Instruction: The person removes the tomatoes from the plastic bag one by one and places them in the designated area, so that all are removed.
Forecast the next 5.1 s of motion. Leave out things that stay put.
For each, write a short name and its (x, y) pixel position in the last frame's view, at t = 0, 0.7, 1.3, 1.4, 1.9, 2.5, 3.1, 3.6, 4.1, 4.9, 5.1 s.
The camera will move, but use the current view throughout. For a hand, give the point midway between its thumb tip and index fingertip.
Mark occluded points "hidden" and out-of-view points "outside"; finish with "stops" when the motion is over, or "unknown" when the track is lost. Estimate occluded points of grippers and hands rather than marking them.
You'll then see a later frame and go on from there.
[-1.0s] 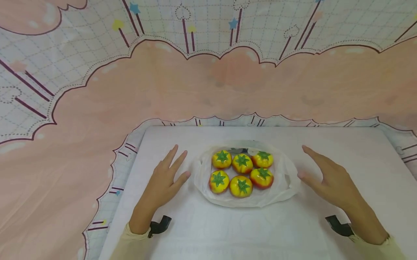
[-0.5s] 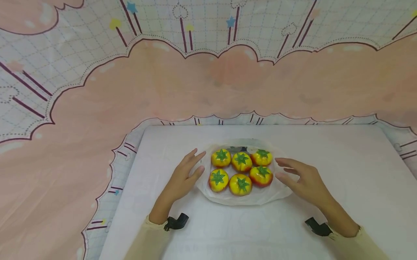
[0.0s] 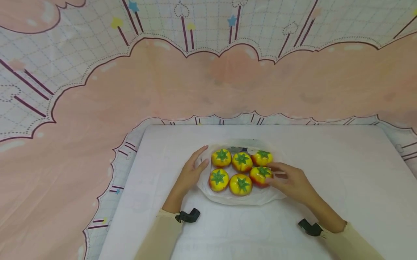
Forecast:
yellow-red tomato: (261, 176) (260, 176) (262, 176) (263, 176) (266, 175) (270, 174) (272, 173) (274, 172) (281, 169) (290, 164) (295, 162)
right hand: (261, 173) (257, 176) (257, 175) (259, 175) (262, 174) (266, 174) (266, 173) (267, 171) (273, 169) (285, 164) (290, 161)

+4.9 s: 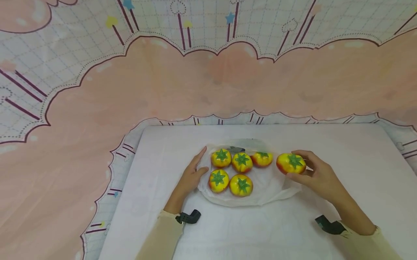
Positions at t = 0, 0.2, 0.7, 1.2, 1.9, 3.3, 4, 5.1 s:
yellow-red tomato: (291, 164) (295, 162) (306, 157) (310, 154) (312, 155) (307, 156) stops
right hand: (285, 163) (290, 161) (300, 156) (304, 152) (307, 153) (301, 155) (299, 156) (298, 149)

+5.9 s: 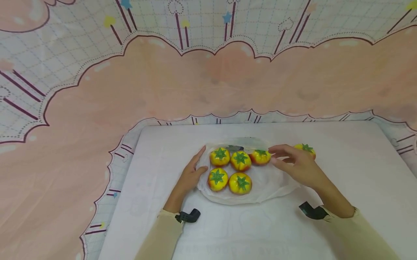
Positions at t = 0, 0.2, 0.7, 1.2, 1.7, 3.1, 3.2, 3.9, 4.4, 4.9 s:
yellow-red tomato: (240, 183) (240, 183) (240, 183) (240, 183) (240, 183) (242, 183) (243, 181) (249, 175) (255, 169) (262, 163)
right hand: (265, 156) (259, 161) (246, 173) (239, 180) (235, 183) (238, 183) (239, 182) (246, 175) (251, 169) (259, 163)

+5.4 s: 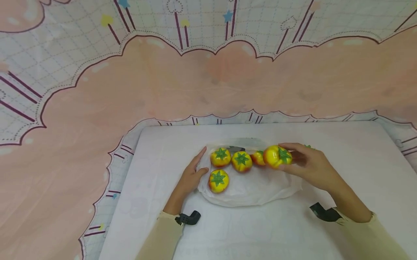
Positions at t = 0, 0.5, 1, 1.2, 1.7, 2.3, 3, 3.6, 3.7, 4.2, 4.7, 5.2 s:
yellow-red tomato: (278, 157) (297, 149) (311, 145) (316, 144) (326, 141) (331, 143) (328, 149) (328, 150) stops
right hand: (274, 157) (294, 148) (309, 144) (314, 142) (323, 136) (331, 137) (327, 143) (327, 146) stops

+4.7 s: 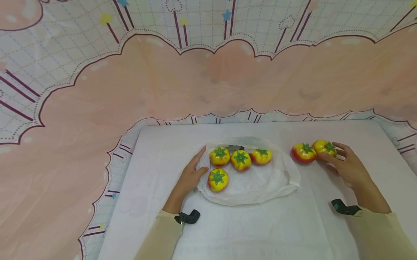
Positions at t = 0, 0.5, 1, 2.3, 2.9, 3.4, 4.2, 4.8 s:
right hand: (323, 147) (324, 147) (329, 145) (293, 144) (270, 153) (263, 156) (257, 153) (256, 154)

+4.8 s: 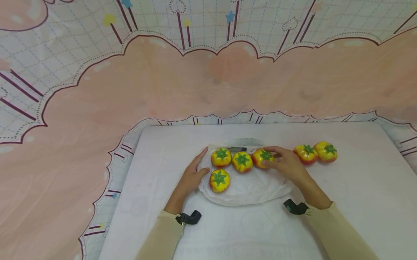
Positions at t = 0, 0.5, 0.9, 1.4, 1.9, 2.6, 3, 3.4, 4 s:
yellow-red tomato: (263, 159) (263, 159) (263, 160) (266, 161) (271, 158) (278, 155) (286, 154) (297, 154) (315, 149)
right hand: (257, 155) (256, 157) (255, 159) (258, 159) (264, 155) (270, 152) (279, 151) (291, 151) (309, 145)

